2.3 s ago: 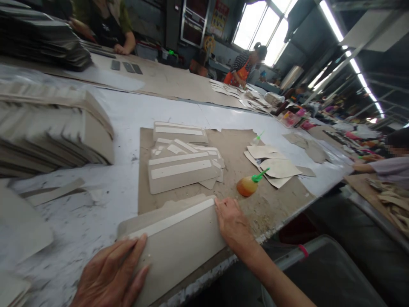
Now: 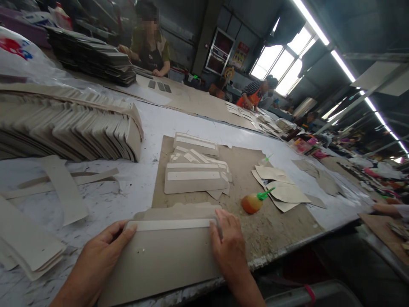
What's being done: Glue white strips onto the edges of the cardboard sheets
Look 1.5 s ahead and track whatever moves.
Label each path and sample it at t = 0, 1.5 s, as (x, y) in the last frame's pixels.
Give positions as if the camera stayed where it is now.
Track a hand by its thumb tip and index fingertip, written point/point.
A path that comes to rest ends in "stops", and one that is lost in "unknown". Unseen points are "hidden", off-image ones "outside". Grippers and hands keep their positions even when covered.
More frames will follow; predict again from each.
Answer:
left hand: (141, 226)/(137, 227) (127, 241)/(126, 223)
right hand: (214, 225)/(213, 212) (186, 248)/(186, 227)

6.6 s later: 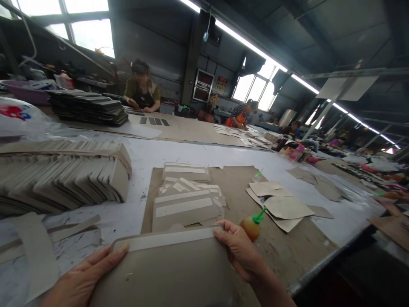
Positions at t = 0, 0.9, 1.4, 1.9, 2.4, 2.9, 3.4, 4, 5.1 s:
cardboard sheet with white strip: (167, 275) (163, 218) (167, 212) (173, 212) (174, 211) (176, 208) (188, 191) stops
plain cardboard sheet: hidden (180, 221) (180, 221) (180, 221) (180, 221) (180, 221) (180, 221) (154, 290) hidden
left hand: (131, 246)/(121, 245) (135, 209)/(137, 207) (144, 194)/(144, 196) (154, 191)/(153, 193) (153, 195)/(153, 192) (157, 191)/(155, 191) (157, 173)/(158, 176) (112, 282)/(109, 293) unknown
right hand: (214, 229)/(215, 229) (202, 225)/(201, 227) (195, 202)/(196, 198) (204, 191)/(201, 193) (200, 184)/(203, 186) (200, 183)/(204, 186) (209, 177)/(213, 174) (203, 239)/(205, 240) (244, 225)/(257, 219)

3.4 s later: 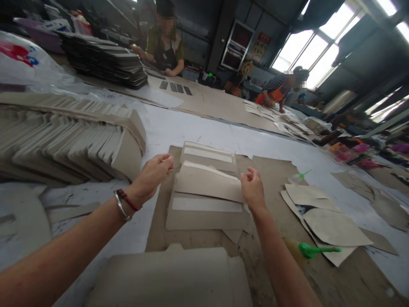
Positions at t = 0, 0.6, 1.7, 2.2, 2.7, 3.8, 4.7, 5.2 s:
plain cardboard sheet: (166, 280) outside hidden outside stops
amber glue bottle with green nozzle: (294, 249) (294, 249) (291, 250) outside outside outside outside outside
left hand: (174, 157)/(175, 160) outside unknown
right hand: (242, 173)/(245, 169) (231, 273)/(231, 266) (286, 254)/(304, 246) unknown

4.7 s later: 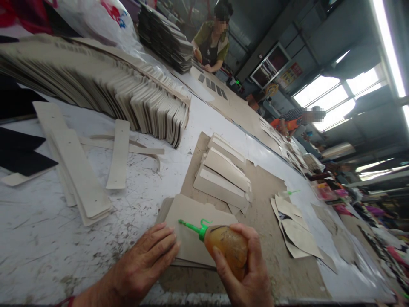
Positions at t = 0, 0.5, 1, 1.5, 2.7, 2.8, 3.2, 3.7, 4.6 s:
amber glue bottle with green nozzle: (226, 247) (230, 248) (233, 253) (228, 253) (230, 257) (235, 258) (238, 260) (238, 261) (287, 291)
right hand: (222, 248)/(233, 230) (225, 246)/(236, 230) (228, 250)/(237, 235) (225, 252)/(232, 237) (227, 259)/(235, 241) (230, 259)/(238, 243) (232, 258)/(244, 243) (234, 264)/(245, 248) (286, 288)/(292, 279)

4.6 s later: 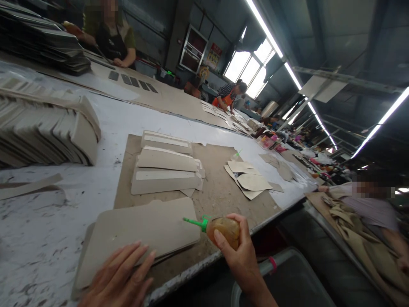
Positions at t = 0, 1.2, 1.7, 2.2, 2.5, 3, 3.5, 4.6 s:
amber glue bottle with green nozzle: (222, 232) hidden hidden (240, 260) (236, 249) (179, 228) (168, 225) (209, 219)

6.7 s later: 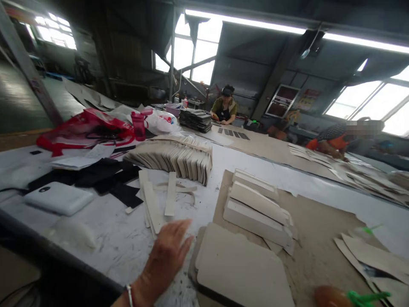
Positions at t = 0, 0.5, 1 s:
left hand: (191, 238)/(193, 223) (190, 206)/(186, 197) (229, 194)/(226, 193)

